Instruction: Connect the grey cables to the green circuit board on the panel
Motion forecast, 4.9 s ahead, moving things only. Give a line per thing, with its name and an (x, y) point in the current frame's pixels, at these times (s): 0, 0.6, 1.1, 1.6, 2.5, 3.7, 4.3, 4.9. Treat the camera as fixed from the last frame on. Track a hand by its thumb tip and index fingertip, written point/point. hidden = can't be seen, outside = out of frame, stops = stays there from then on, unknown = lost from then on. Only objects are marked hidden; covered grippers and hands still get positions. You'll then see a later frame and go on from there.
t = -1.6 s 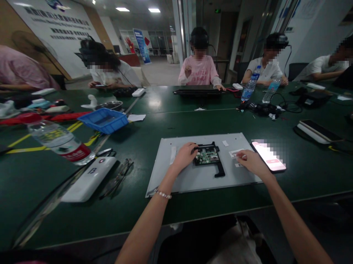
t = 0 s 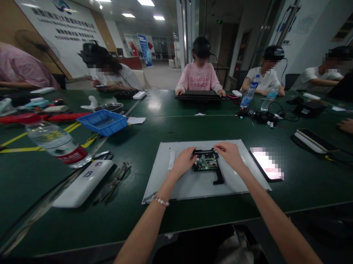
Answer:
right hand: (216, 148)/(213, 149) (202, 152)/(198, 151) (202, 151)/(199, 151) (203, 151)/(199, 151) (203, 148)/(200, 147) (201, 151)/(197, 151) (223, 146)/(219, 143) (226, 150)/(223, 148)

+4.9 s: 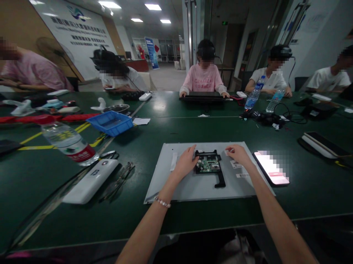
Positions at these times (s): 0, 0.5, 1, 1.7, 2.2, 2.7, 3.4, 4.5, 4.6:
long white tape strip: (174, 161) (174, 161) (174, 161) (174, 161) (174, 161) (174, 161) (179, 161) (177, 167) (177, 167)
short white tape piece: (227, 153) (225, 161) (222, 163) (222, 163) (221, 164) (223, 163) (222, 164) (223, 167) (223, 167)
left hand: (197, 157)/(197, 146) (204, 158)/(209, 151) (219, 172)/(223, 166) (219, 172)/(223, 167) (211, 163)/(216, 155) (176, 157)/(179, 150) (172, 151)/(174, 150) (181, 175)/(184, 171) (181, 175)/(183, 170)
right hand: (228, 152)/(225, 150) (230, 158)/(227, 157) (224, 163)/(223, 163) (224, 166)/(221, 164) (226, 164)/(223, 163) (228, 162)/(224, 162) (225, 160)/(220, 159) (184, 212)/(181, 182) (183, 213)/(182, 183)

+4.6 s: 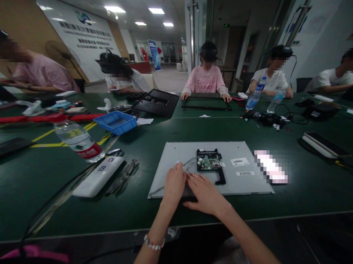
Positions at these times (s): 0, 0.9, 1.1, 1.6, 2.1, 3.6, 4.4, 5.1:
short white tape piece: (222, 164) (222, 164) (222, 164) (224, 162) (232, 158) (232, 155) (230, 151) hidden
left hand: (183, 172)/(185, 167) (185, 173)/(183, 165) (187, 176)/(187, 169) (181, 170)/(185, 169) (181, 166)/(180, 168) (214, 156)/(216, 147) (205, 157)/(202, 145) (205, 157)/(202, 145)
right hand: (185, 207)/(184, 179) (228, 169)/(223, 163) (229, 166)/(226, 160) (227, 164)/(226, 163) (235, 158)/(234, 157) (235, 152)/(230, 151) (235, 159)/(230, 157) (231, 152)/(231, 154)

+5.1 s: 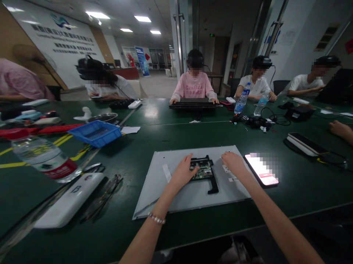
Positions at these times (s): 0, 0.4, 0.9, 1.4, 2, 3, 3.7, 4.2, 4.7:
right hand: (224, 159)/(224, 161) (212, 156)/(210, 156) (208, 156)/(205, 156) (206, 159)/(203, 159) (205, 157)/(203, 160) (203, 159)/(201, 159) (208, 153)/(206, 153) (228, 161)/(224, 158) (224, 162)/(221, 159)

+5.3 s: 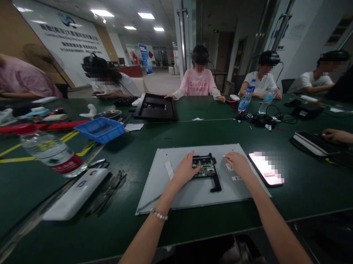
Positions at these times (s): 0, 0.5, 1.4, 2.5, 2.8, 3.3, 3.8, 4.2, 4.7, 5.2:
short white tape piece: (226, 160) (226, 160) (226, 160) (226, 160) (230, 166) (228, 165) (217, 170) (218, 168) (219, 170) (219, 171)
left hand: (200, 166)/(195, 152) (200, 166)/(195, 151) (201, 167)/(194, 150) (199, 160)/(200, 150) (214, 172)/(217, 164) (213, 177)/(216, 168) (216, 177)/(219, 170) (214, 176)/(219, 170) (203, 167)/(206, 156) (167, 167)/(170, 161)
right hand: (226, 159)/(225, 159) (225, 156)/(221, 154) (201, 155)/(199, 157) (236, 163)/(233, 156) (233, 166)/(231, 162) (229, 162)/(229, 162) (220, 168)/(219, 167) (220, 170)/(217, 169) (224, 167)/(221, 166) (221, 169)/(218, 169)

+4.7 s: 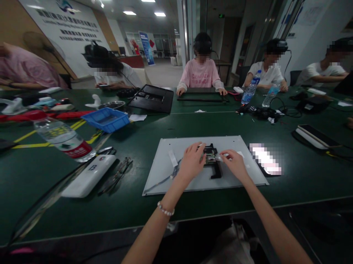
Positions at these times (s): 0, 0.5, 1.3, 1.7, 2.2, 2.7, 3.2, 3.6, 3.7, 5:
long white tape strip: (173, 158) (173, 158) (178, 164) (179, 165) (175, 163) (178, 165) (180, 167) (175, 160) (176, 160) (170, 157)
short white tape piece: (218, 157) (218, 158) (218, 160) (218, 160) (218, 160) (218, 160) (218, 160) (218, 160) (218, 160) (227, 154)
left hand: (203, 155)/(206, 145) (169, 155)/(172, 149) (175, 156)/(176, 157) (177, 164)/(180, 158) (179, 170)/(178, 163) (180, 171)/(180, 160) (182, 170)/(181, 161) (188, 174)/(190, 166) (186, 174)/(189, 168) (201, 147)/(202, 146)
right hand: (223, 156)/(220, 155) (220, 157)/(217, 157) (189, 176)/(183, 163) (182, 190)/(180, 177) (181, 202)/(179, 176) (182, 206)/(181, 178) (189, 195)/(185, 181) (226, 158)/(223, 154) (225, 158)/(222, 153) (229, 151)/(227, 151)

